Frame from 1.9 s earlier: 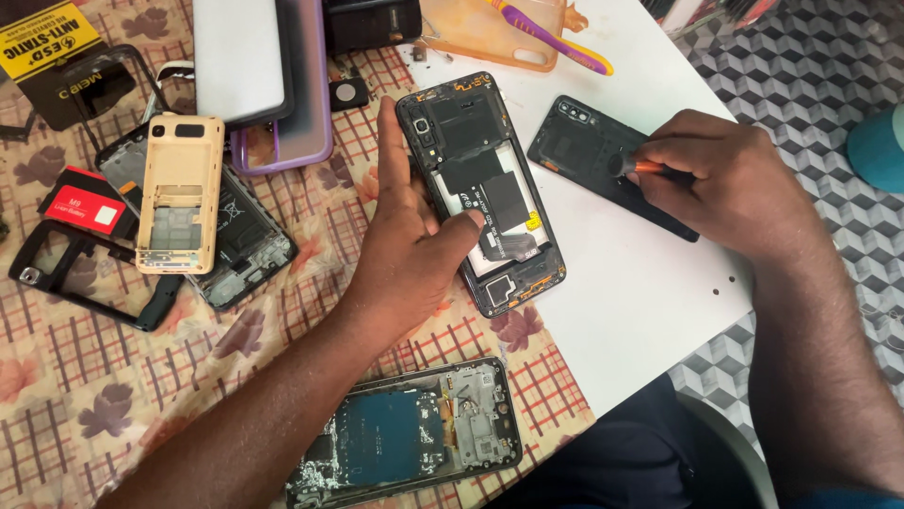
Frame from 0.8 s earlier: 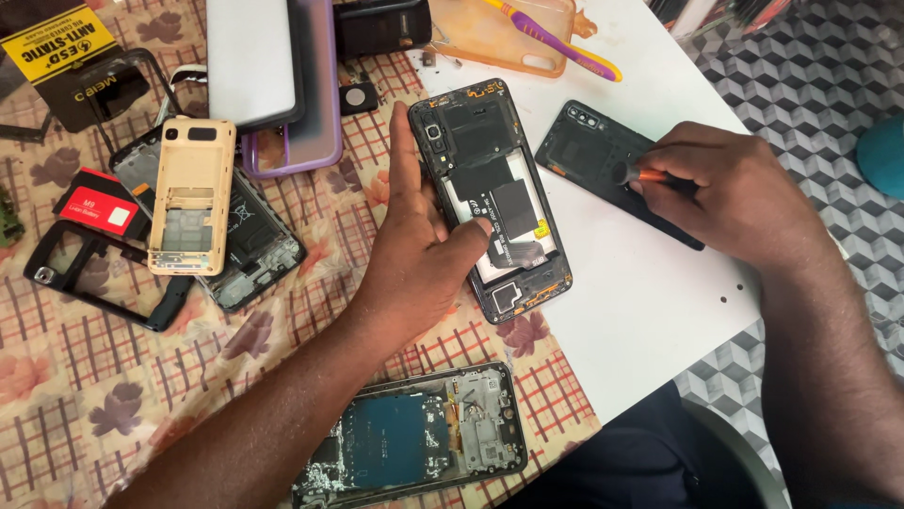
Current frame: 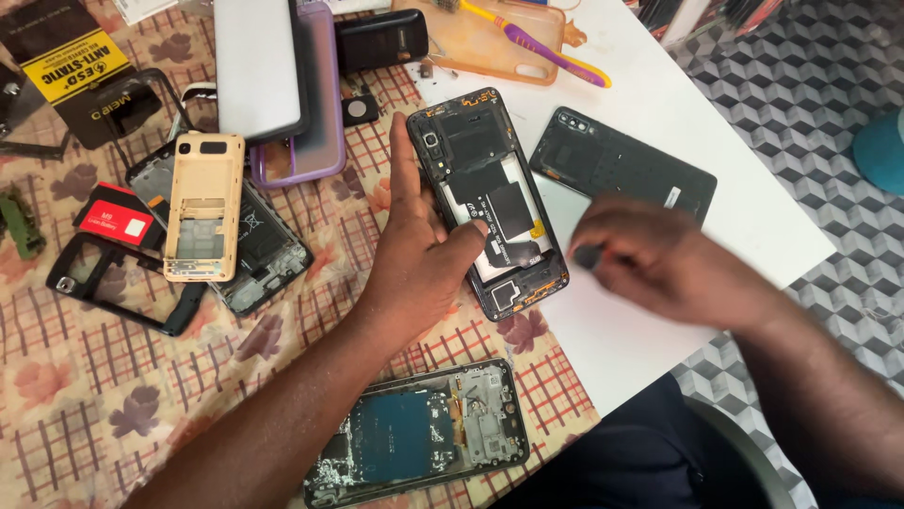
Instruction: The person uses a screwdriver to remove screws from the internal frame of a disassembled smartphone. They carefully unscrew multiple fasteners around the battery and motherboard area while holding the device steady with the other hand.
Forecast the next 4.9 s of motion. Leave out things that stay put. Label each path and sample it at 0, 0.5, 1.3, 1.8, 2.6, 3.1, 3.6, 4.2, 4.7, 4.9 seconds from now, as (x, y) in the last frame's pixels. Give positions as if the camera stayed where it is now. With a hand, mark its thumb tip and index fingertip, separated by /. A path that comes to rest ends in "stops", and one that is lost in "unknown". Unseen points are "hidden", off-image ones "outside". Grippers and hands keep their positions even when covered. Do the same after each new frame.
orange and black screwdriver: (607, 256) (564, 281) (570, 264) (570, 263) (556, 260) (563, 262) (570, 269) (557, 285) (583, 271) (583, 277)
left hand: (478, 227)/(389, 126) (477, 223)/(392, 121) (481, 224)/(406, 115) (481, 224)/(405, 115) (474, 227)/(398, 126) (479, 227)/(401, 122) (480, 228)/(407, 124) (479, 226)/(402, 118) (479, 231)/(406, 127) (477, 228)/(402, 126)
right hand: (594, 266)/(574, 252) (562, 298)/(552, 270) (556, 285)/(562, 262) (559, 287)/(557, 265) (550, 286)/(549, 264) (555, 286)/(557, 268) (564, 287)/(564, 270) (562, 298)/(561, 273) (580, 280)/(580, 261) (581, 290)/(568, 263)

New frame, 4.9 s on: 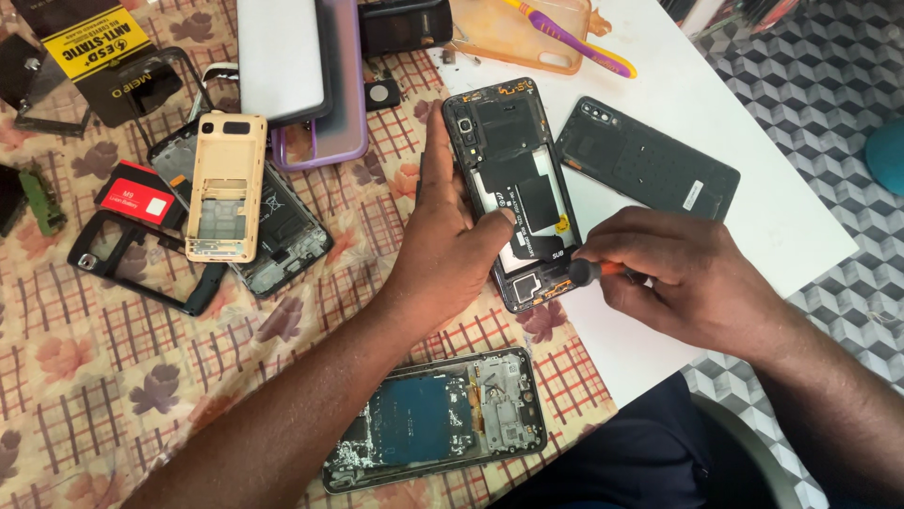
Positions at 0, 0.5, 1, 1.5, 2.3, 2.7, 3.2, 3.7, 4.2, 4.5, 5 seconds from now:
orange and black screwdriver: (606, 269) (604, 267) (603, 261) (585, 274) (580, 278) (582, 273) (567, 257) (546, 254) (565, 249) (582, 262) (584, 290)
right hand: (604, 282)/(591, 254) (590, 288)/(587, 267) (594, 281)/(584, 262) (576, 294)/(571, 274) (572, 294)/(559, 274) (572, 293)/(562, 267) (557, 280)/(565, 259) (552, 282)/(535, 259) (564, 281)/(550, 256) (582, 289)/(575, 272) (586, 303)/(573, 286)

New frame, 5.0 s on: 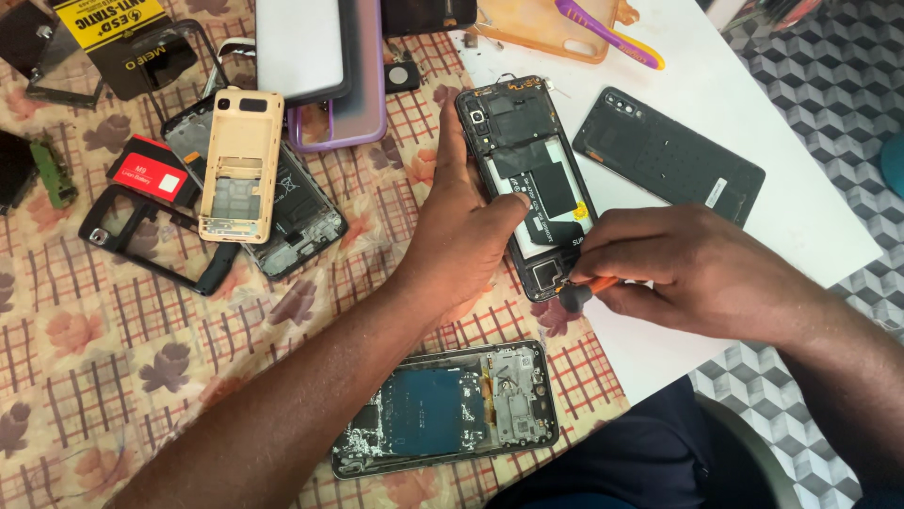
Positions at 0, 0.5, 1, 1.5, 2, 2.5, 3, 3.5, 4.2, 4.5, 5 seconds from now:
orange and black screwdriver: (599, 286) (583, 283) (593, 272) (588, 282) (606, 254) (594, 263) (589, 271) (582, 269) (581, 268) (579, 257) (574, 250)
right hand: (600, 299)/(587, 282) (579, 292)/(581, 272) (588, 286)/(577, 266) (576, 298)/(567, 275) (587, 268)/(579, 250) (588, 282)/(582, 260) (589, 287)/(581, 260) (579, 281)/(588, 265) (573, 287)/(580, 269) (574, 284)/(581, 266) (569, 282)/(574, 259)

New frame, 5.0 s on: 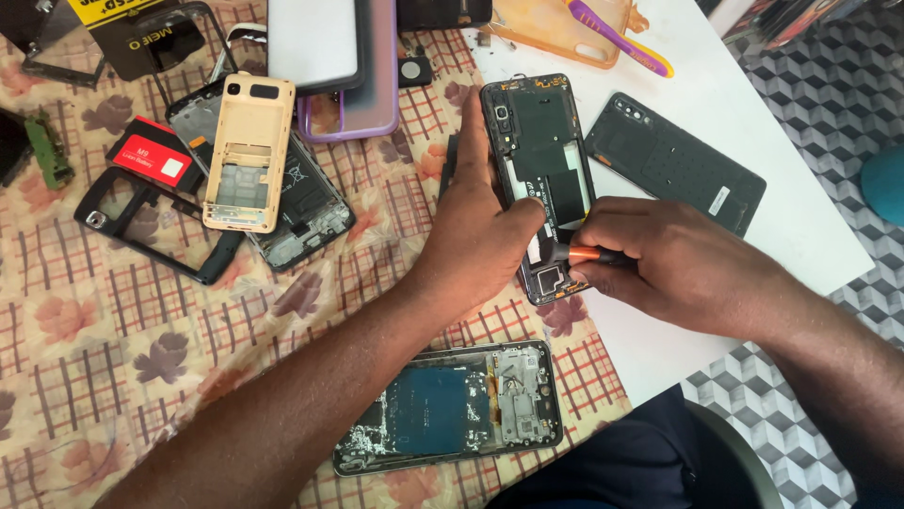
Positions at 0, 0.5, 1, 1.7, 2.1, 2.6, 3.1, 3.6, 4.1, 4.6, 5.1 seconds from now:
orange and black screwdriver: (583, 253) (573, 252) (553, 251) (565, 249) (736, 209) (721, 269) (679, 261) (677, 260) (663, 274) (662, 261) (660, 274)
left hand: (525, 210)/(462, 97) (528, 210)/(462, 92) (525, 210)/(463, 101) (526, 212)/(464, 105) (526, 205)/(459, 100) (541, 196)/(461, 99) (538, 196)/(460, 103) (538, 197)/(460, 103) (529, 201)/(462, 90) stops
right hand: (578, 284)/(583, 262) (571, 287)/(570, 254) (555, 276)/(547, 266) (572, 281)/(576, 260) (687, 258)/(673, 198) (667, 293)/(811, 231) (635, 291)/(725, 211) (637, 292)/(722, 210) (623, 296)/(688, 256) (632, 287)/(718, 236) (632, 302)/(705, 264)

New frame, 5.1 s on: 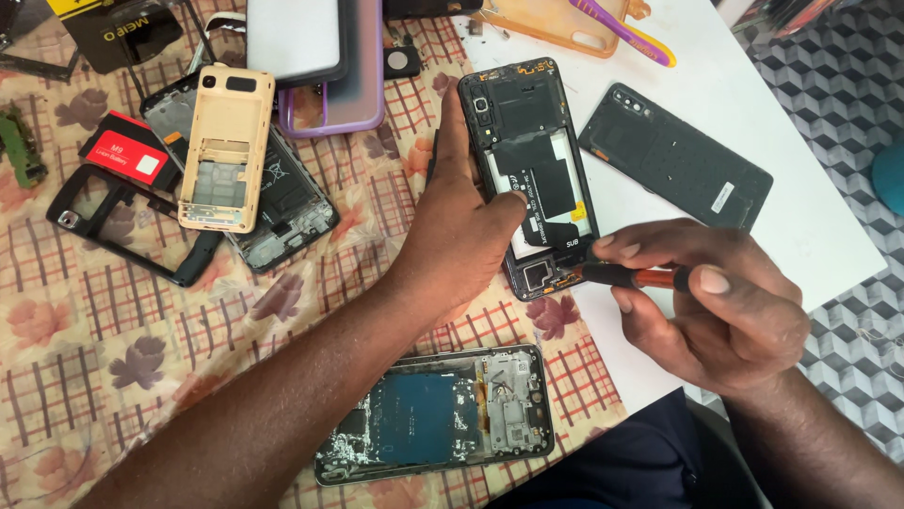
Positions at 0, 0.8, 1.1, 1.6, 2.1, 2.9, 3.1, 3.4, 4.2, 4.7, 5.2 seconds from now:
orange and black screwdriver: (648, 279) (651, 270) (653, 266) (647, 263) (641, 261) (639, 272) (647, 261) (652, 267) (657, 286) (672, 268) (676, 270)
left hand: (511, 201)/(441, 85) (509, 203)/(440, 83) (518, 201)/(449, 92) (523, 196)/(447, 98) (527, 195)/(450, 95) (524, 197)/(447, 99) (527, 198)/(450, 99) (529, 197)/(452, 98) (531, 198)/(454, 99) (523, 199)/(448, 105) (515, 205)/(450, 96)
right hand: (621, 306)/(693, 270) (616, 330)/(708, 253) (618, 318)/(703, 246) (609, 296)/(688, 244) (598, 316)/(693, 244) (607, 288)/(676, 252) (602, 291)/(700, 236) (612, 292)/(706, 246) (640, 297)/(725, 258) (641, 301)/(737, 236) (646, 299)/(756, 242)

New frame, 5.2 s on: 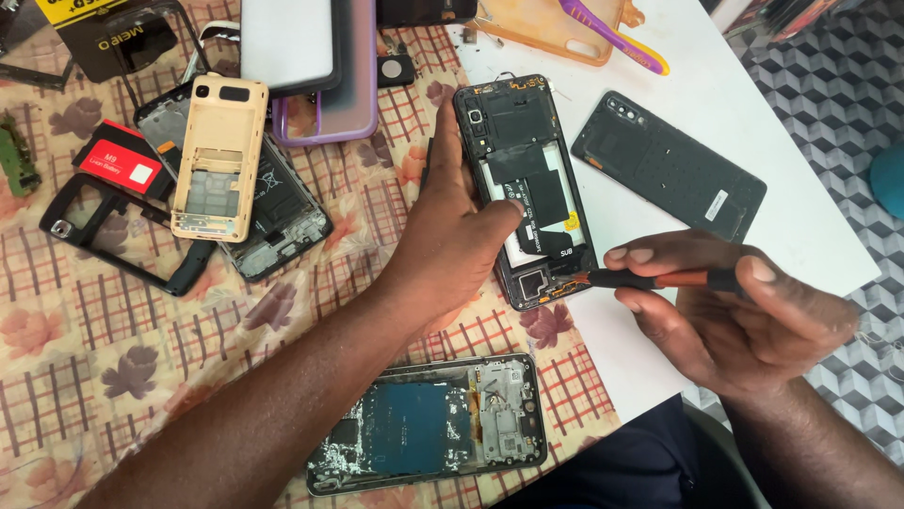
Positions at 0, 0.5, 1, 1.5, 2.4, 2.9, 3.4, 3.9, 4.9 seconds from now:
orange and black screwdriver: (671, 280) (663, 279) (638, 304) (641, 300) (644, 281) (636, 281) (632, 285) (638, 277) (618, 293)
right hand: (642, 308)/(750, 254) (627, 306)/(721, 252) (595, 331)/(684, 298) (596, 326)/(688, 288) (595, 306)/(687, 231) (622, 307)/(674, 248) (605, 327)/(667, 265) (601, 341)/(682, 254) (594, 315)/(644, 259)

